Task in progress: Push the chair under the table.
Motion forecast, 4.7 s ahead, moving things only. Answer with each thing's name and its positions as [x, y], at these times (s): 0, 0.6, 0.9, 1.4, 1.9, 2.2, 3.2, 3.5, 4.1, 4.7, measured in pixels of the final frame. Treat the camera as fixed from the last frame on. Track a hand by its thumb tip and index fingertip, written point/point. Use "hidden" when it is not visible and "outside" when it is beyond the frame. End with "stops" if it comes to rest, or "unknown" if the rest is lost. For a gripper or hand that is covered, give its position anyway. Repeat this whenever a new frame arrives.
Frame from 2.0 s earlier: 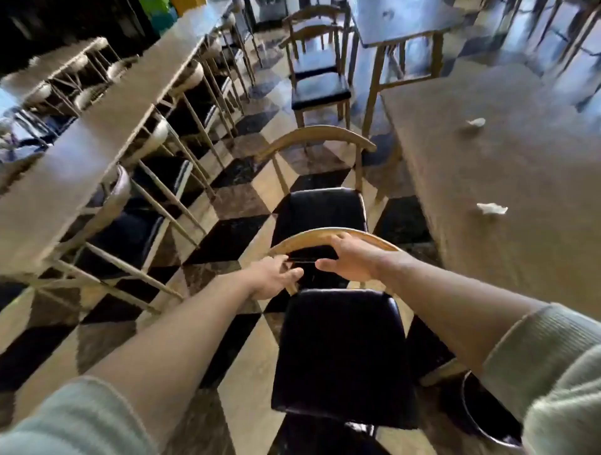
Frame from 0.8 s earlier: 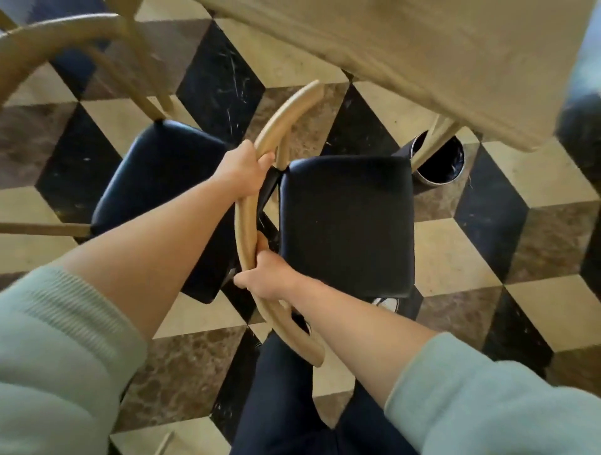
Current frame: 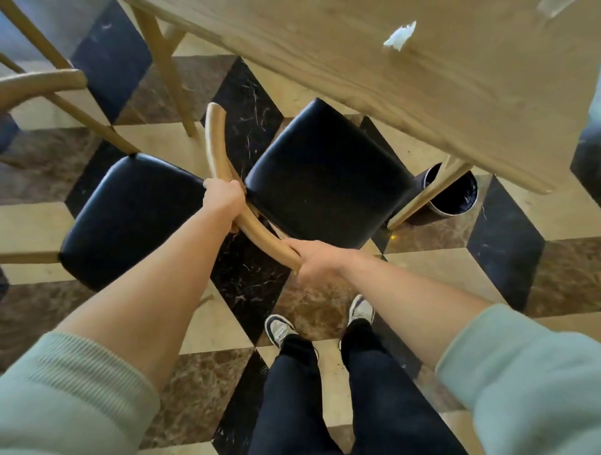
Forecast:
wooden chair with black seat: [319, 178] [367, 181] [367, 178] [354, 156] stops
wooden chair with black seat: [131, 216] [131, 216] [131, 216] [131, 216] [112, 233] [101, 208] [77, 165] [82, 130] [127, 76] [156, 55]
left hand: [234, 185]/[223, 189] [374, 166]/[341, 189] [364, 173]/[342, 203] [163, 213]/[164, 226] outside outside outside outside [57, 83]/[65, 102] [93, 58]/[83, 86]
right hand: [299, 282]/[276, 249] [439, 243]/[422, 234] [426, 247]/[422, 230] [264, 174]/[263, 176] outside/[6, 207] outside outside [12, 218]/[26, 205] [182, 168]/[172, 159] [213, 125]/[204, 111]

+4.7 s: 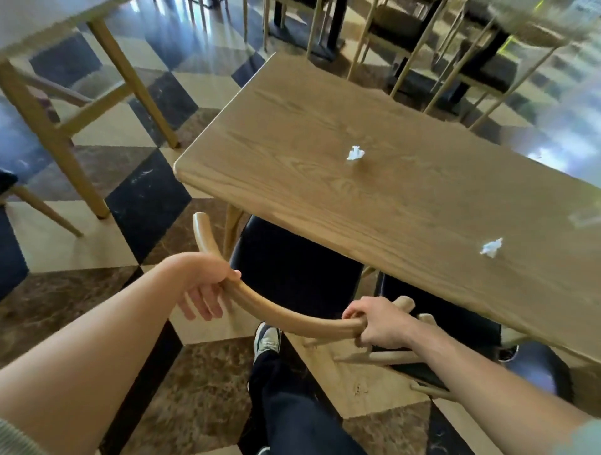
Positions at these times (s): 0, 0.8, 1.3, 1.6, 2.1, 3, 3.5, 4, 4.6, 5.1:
wooden chair with black seat: [296, 272] [254, 242] [254, 242] hidden hidden hidden hidden hidden hidden hidden
wooden chair with black seat: [8, 183] [8, 183] [8, 183] [8, 183] [8, 183] outside outside outside outside outside
left hand: [240, 279]/[219, 302] [153, 197]/[153, 210] outside outside outside outside outside outside outside outside
right hand: [359, 345]/[343, 325] [224, 213]/[226, 226] outside outside outside outside outside outside outside outside

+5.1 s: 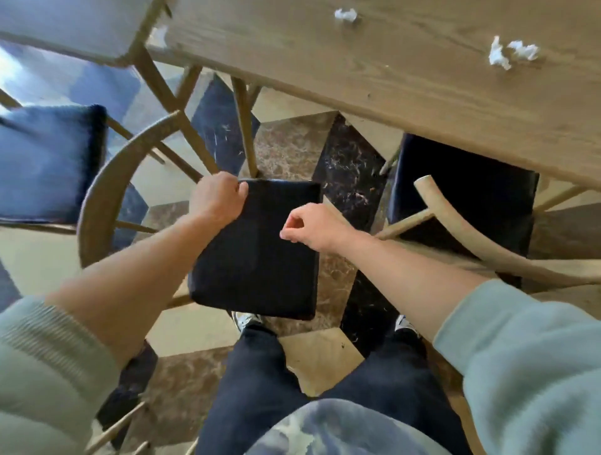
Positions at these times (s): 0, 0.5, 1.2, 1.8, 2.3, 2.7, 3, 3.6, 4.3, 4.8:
wooden chair with black seat: [258, 249] [265, 245] [297, 169] [303, 151] [303, 145] stops
wooden chair with black seat: [47, 164] [47, 164] [47, 164] [47, 164] [47, 164] [47, 164] [57, 162] [55, 151] [92, 117] [101, 120]
left hand: [243, 181]/[233, 197] [142, 162]/[138, 152] [185, 150]/[181, 157] [184, 124]/[188, 154] outside outside outside outside outside outside
right hand: [281, 233]/[288, 237] [58, 271]/[102, 239] [241, 240]/[225, 210] [257, 160]/[258, 148] [17, 129]/[21, 134] outside outside outside outside outside

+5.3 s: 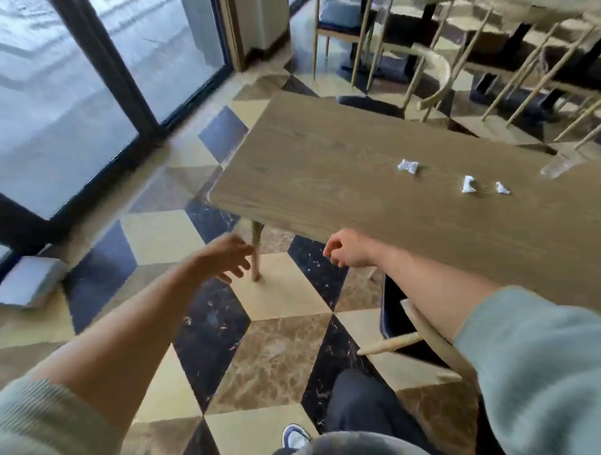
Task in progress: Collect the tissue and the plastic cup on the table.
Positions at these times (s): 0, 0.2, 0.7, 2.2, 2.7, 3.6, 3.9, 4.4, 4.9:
wooden chair with black seat: [380, 105] [380, 105] [380, 105] [380, 105] [380, 105] [379, 112] [389, 119] [398, 149] [372, 161]
left hand: [251, 250]/[251, 261] [192, 209]/[195, 220] [116, 124]/[120, 132] [319, 1]/[317, 7] [397, 8]/[393, 14] [440, 78]/[442, 91] [453, 77]/[456, 92] [457, 81]/[459, 91] [446, 94]/[447, 109]
right hand: [338, 257]/[327, 262] [275, 207]/[265, 214] [201, 124]/[196, 131] [341, 25]/[339, 31] [406, 29]/[402, 30] [442, 69]/[438, 77] [449, 62]/[448, 75] [420, 74]/[426, 80] [378, 84]/[378, 89]

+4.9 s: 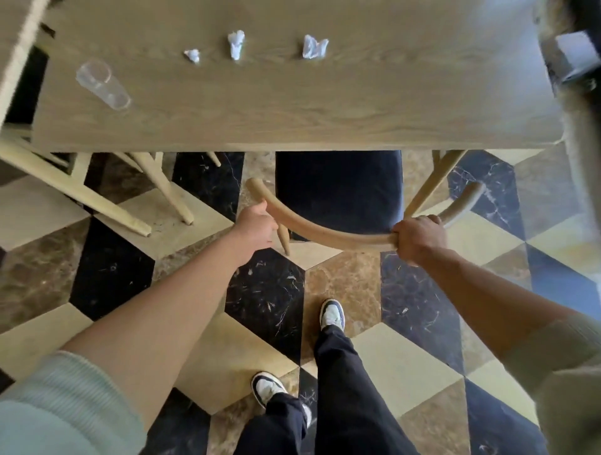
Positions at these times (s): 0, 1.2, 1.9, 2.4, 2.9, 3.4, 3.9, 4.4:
wooden chair with black seat: [340, 192] [330, 218] [330, 218] [330, 218] [330, 218] hidden hidden hidden
clear plastic cup: [103, 84] [103, 84] [113, 67] [73, 84] [11, 89] outside outside outside
crumpled white tissue: [315, 47] [315, 47] [290, 28] [160, 47] outside outside outside outside
crumpled white tissue: [236, 44] [236, 44] [236, 44] [127, 54] outside outside outside outside
small crumpled white tissue: [193, 55] [193, 55] [193, 55] [144, 100] outside outside outside outside
left hand: [270, 224]/[262, 197] [100, 143]/[96, 145] [125, 69]/[95, 49] [80, 86]/[56, 68] [21, 91]/[9, 81] outside outside outside
right hand: [404, 243]/[396, 241] [285, 121]/[275, 124] [278, 23]/[296, 28] [132, 77]/[135, 83] outside outside outside outside

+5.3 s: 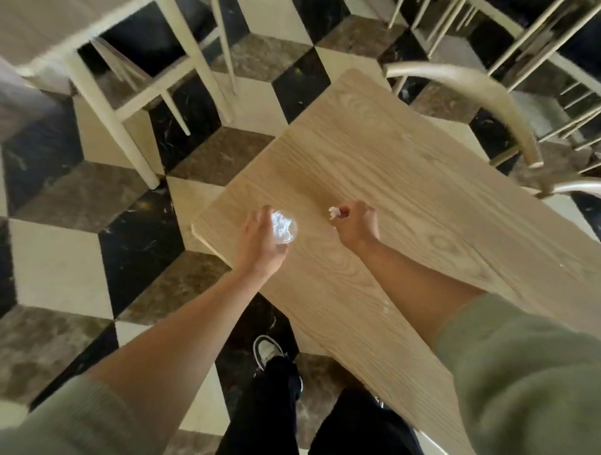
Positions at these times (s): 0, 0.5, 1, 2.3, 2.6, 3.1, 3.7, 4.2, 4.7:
clear plastic cup: [283, 229] [166, 189] [36, 154] outside outside outside outside outside outside
small twisted white tissue: [334, 213] [195, 186] [37, 157] hidden hidden hidden hidden hidden hidden
crumpled white tissue: [334, 213] [198, 189] [45, 161] hidden hidden hidden hidden hidden hidden
crumpled white tissue: [334, 213] [198, 188] [44, 161] hidden hidden hidden hidden hidden hidden
left hand: [284, 244]/[272, 212] [176, 201]/[164, 171] [49, 166]/[37, 152] outside outside outside outside outside outside
right hand: [335, 219]/[336, 224] [157, 186]/[158, 183] [21, 134]/[22, 147] outside outside outside outside outside outside

